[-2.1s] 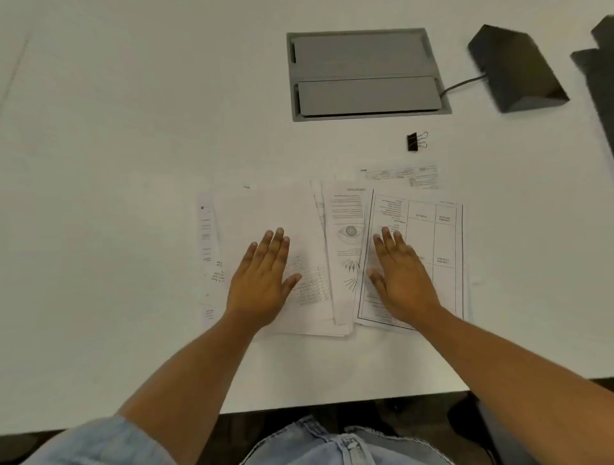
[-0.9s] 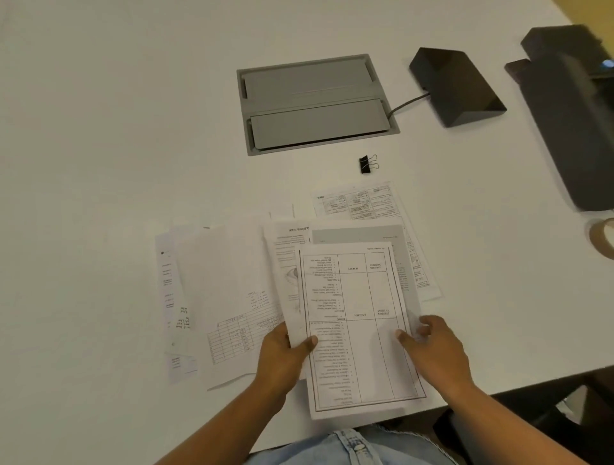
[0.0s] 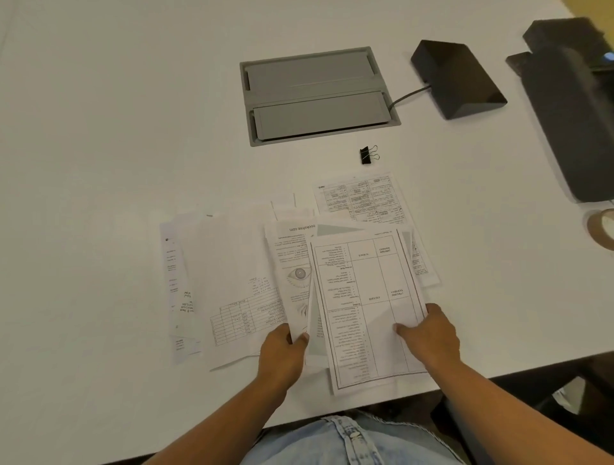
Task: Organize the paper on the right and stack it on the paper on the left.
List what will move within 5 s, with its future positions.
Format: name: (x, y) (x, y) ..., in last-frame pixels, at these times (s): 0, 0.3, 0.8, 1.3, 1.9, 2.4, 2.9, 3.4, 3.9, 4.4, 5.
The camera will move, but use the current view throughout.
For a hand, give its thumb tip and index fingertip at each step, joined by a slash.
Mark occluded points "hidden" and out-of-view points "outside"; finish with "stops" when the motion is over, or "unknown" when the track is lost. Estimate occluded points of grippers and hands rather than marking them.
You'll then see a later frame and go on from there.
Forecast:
stack of printed papers with bordered form: (363, 307) (379, 296) (370, 288) (347, 304) (361, 281) (373, 294) (378, 294) (384, 294) (385, 298) (385, 299) (380, 300)
mostly blank sheet with small table: (233, 286) (233, 286) (233, 286) (233, 286) (231, 283) (249, 281) (268, 283) (268, 282) (267, 286) (260, 293) (234, 313)
text sheets with website header and diagrams: hidden hidden hidden hidden hidden hidden (234, 241) (234, 241) (234, 241) (236, 248) (224, 263)
left hand: (305, 331)/(303, 322) (296, 330)/(296, 317) (304, 325)/(316, 319) (304, 309)/(311, 300) (229, 299)/(195, 305) (239, 308)/(212, 291) (240, 300)/(232, 279) (261, 298)/(232, 283) (253, 297)/(239, 281) (251, 305)/(238, 290) (233, 285)/(223, 282)
right hand: (391, 323)/(424, 308) (419, 311)/(428, 309) (405, 306)/(412, 293) (374, 321)/(377, 296) (391, 298)/(392, 288) (406, 305)/(408, 296) (412, 304)/(413, 296) (420, 309)/(421, 300) (413, 307)/(418, 301) (419, 313)/(420, 303) (414, 310)/(416, 304)

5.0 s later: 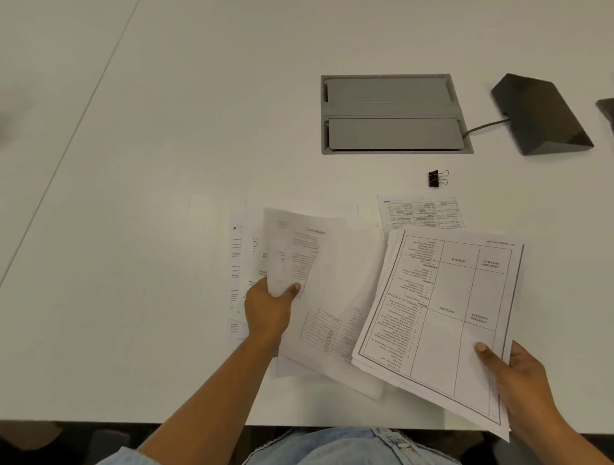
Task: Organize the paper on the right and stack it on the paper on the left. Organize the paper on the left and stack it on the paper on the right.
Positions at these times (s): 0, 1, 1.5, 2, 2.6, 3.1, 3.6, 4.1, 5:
stack of printed papers with bordered form: (439, 324) (395, 331) (393, 331) (393, 330) (415, 258) (356, 282) (360, 263) (366, 257) (280, 279)
text sheets with website header and diagrams: (293, 259) (285, 265) (259, 295) (196, 270) (333, 283) (351, 280) (360, 263) (367, 257) (283, 278)
"Banking System" printed sheet: (422, 212) (422, 212) (422, 212) (422, 212) (422, 212) (422, 212) (422, 212) (422, 212) (446, 258)
left hand: (296, 281)/(286, 276) (257, 277)/(257, 271) (245, 305)/(225, 293) (144, 289)/(155, 291) (272, 280)/(289, 279) (323, 289)/(322, 270) (331, 262)/(324, 238) (322, 275)/(323, 260) (252, 295)/(254, 291)
right hand: (477, 341)/(479, 335) (427, 345)/(431, 334) (425, 346)/(429, 336) (426, 346)/(427, 335) (399, 312)/(388, 298) (399, 300)/(390, 290) (384, 286)/(395, 260) (402, 281)/(389, 272) (473, 285)/(482, 291)

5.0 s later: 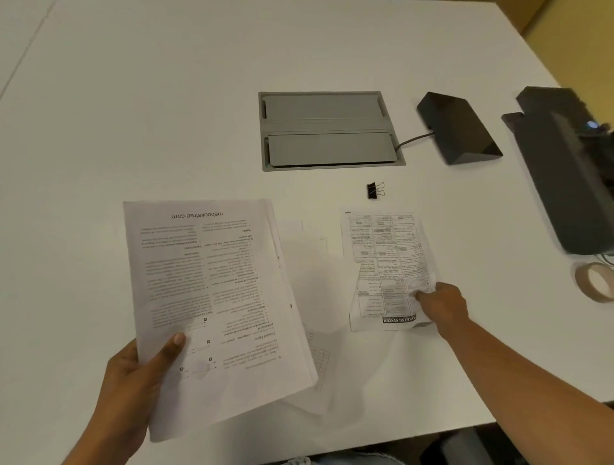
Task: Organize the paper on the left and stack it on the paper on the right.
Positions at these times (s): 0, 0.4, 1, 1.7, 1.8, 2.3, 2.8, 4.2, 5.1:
stack of printed papers with bordered form: (216, 312) (187, 299) (165, 315) (170, 329) (171, 328) (160, 324) (213, 291) (310, 330) (380, 327)
mostly blank sheet with small table: (321, 326) (321, 326) (321, 326) (321, 326) (278, 415) (269, 347) (219, 368) hidden hidden
text sheets with website header and diagrams: (216, 312) (187, 299) (165, 315) (170, 329) (171, 328) (160, 324) (213, 280) hidden hidden
"Banking System" printed sheet: (387, 268) (407, 263) (316, 314) (305, 309) (302, 310) (344, 298) (349, 281) (314, 320) (381, 319)
question paper sheets: (176, 292) (176, 292) (176, 292) (176, 292) (176, 292) (176, 292) (176, 292) (176, 292) (248, 307)
left hand: (183, 335)/(186, 329) (160, 329)/(163, 321) (137, 348)/(136, 339) (141, 361)/(140, 354) (142, 359)/(140, 352) (132, 353)/(129, 343) (206, 320)/(220, 309) (247, 335)/(263, 320) (227, 323)/(206, 313)
right hand: (413, 291)/(422, 296) (429, 298)/(425, 291) (324, 348)/(359, 349) (307, 339)/(348, 328) (308, 340)/(345, 326) (369, 317)/(371, 311) (373, 312)/(371, 294) (350, 335)/(341, 319) (407, 351)/(400, 332)

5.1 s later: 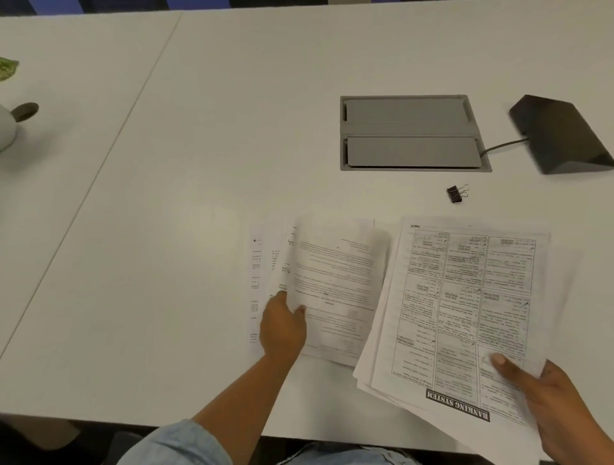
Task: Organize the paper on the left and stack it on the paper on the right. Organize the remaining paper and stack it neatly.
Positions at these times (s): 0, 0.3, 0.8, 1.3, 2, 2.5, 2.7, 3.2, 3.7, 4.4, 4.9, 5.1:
stack of printed papers with bordered form: (459, 331) (455, 330) (454, 329) (451, 339) (392, 316) (411, 275) (418, 269) (417, 264) (417, 299) (431, 301) (436, 307) (440, 311)
"Banking System" printed sheet: (462, 321) (460, 320) (459, 319) (451, 329) hidden hidden hidden hidden hidden hidden hidden hidden
question paper sheets: (334, 288) (320, 289) (321, 286) (317, 279) (389, 311) (410, 274) (416, 269) (416, 264) (417, 300) (432, 302) (436, 307) (441, 311)
sheets with number grid table: hidden hidden hidden hidden (349, 325) (349, 325) (349, 325) (349, 325) (349, 325) (322, 278) (336, 280) (339, 281)
left hand: (302, 304)/(284, 293) (293, 312)/(273, 301) (285, 296)/(280, 294) (268, 294)/(277, 283) (350, 289)/(349, 273) (376, 268)/(365, 242) (381, 262)/(373, 242) (375, 272)/(369, 248) (363, 281)/(346, 262) (307, 294)/(291, 284) (311, 281)/(315, 284) (310, 285)/(310, 282)
right hand: (489, 359)/(482, 339) (487, 356)/(480, 336) (487, 354)/(481, 335) (477, 356)/(469, 342) (466, 296)/(431, 308) (442, 277)/(446, 246) (432, 280)/(438, 247) (416, 291)/(424, 257) (453, 328)/(445, 315) (466, 334)/(452, 320) (470, 343)/(457, 326) (476, 350)/(461, 330)

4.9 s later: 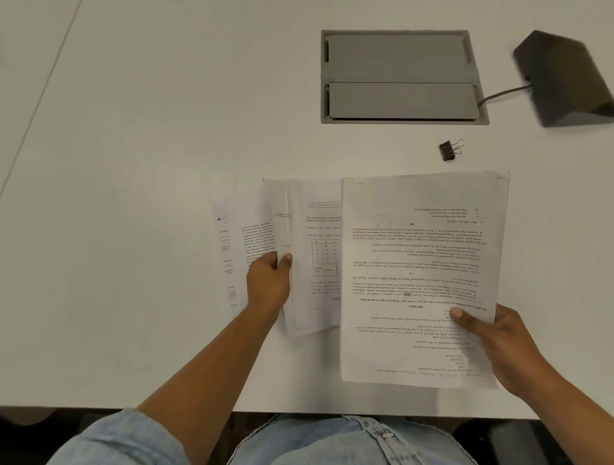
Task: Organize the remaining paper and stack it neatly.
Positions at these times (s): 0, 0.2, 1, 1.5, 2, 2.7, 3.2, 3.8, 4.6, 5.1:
stack of printed papers with bordered form: (422, 280) (427, 284) (442, 291) (443, 289) (455, 248) (390, 232) (403, 245) (388, 263) (439, 304) (436, 307)
question paper sheets: (422, 280) (427, 284) (442, 291) (443, 289) hidden hidden hidden hidden hidden hidden
sheets with number grid table: (312, 254) (315, 255) (314, 258) (284, 248) (370, 269) (398, 234) (413, 247) (391, 268) (438, 306) (435, 308)
two-column text sheets: (242, 244) (242, 244) (242, 244) (242, 244) (242, 244) (242, 244) (242, 244) (242, 244) (282, 258) (290, 256)
left hand: (287, 252)/(291, 256) (285, 257)/(286, 254) (273, 265)/(271, 254) (228, 267)/(237, 260) (307, 269)/(305, 261) (349, 269)/(340, 238) (360, 258)/(357, 234) (345, 261)/(346, 242) (265, 288)/(218, 278) (251, 281)/(255, 274)
right hand: (459, 322)/(444, 299) (465, 329)/(447, 303) (472, 329)/(464, 313) (469, 318)/(465, 304) (423, 292)/(413, 282) (432, 278)/(428, 249) (416, 278)/(432, 237) (432, 291)/(431, 280) (467, 325)/(468, 312) (469, 331)/(470, 319)

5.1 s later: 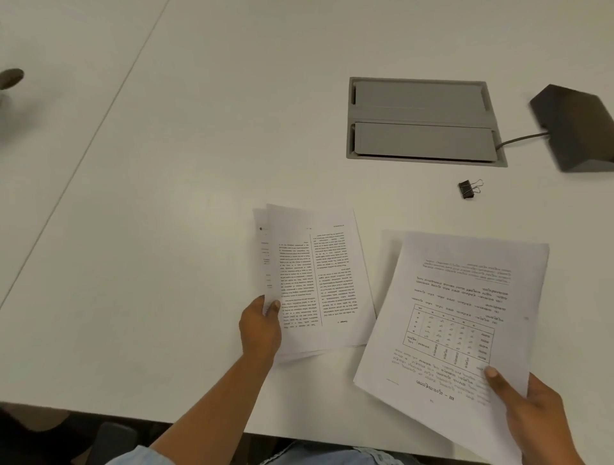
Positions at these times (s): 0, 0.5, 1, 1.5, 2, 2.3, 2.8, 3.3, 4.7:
stack of printed papers with bordered form: (457, 340) (470, 332) (489, 332) (487, 319) (394, 300) (409, 235) (422, 269) (409, 249) (418, 187)
sheets with number grid table: (457, 340) (470, 332) (489, 332) (488, 299) hidden hidden hidden hidden hidden
two-column text sheets: (315, 280) (313, 286) (373, 306) (402, 318) (398, 292) (423, 244) (441, 278) (416, 246) (440, 147)
left hand: (275, 301)/(279, 294) (265, 303)/(260, 297) (308, 304)/(301, 294) (332, 305)/(348, 313) (348, 291)/(355, 284) (369, 291)/(368, 266) (386, 257)/(378, 227) (372, 244)/(371, 232) (387, 191)/(388, 160)
right hand: (490, 368)/(491, 356) (507, 361)/(507, 351) (496, 357)/(493, 346) (461, 342)/(455, 331) (488, 319)/(453, 309) (460, 315)/(443, 287) (456, 269)/(462, 239) (431, 261)/(440, 235) (428, 207)/(445, 176)

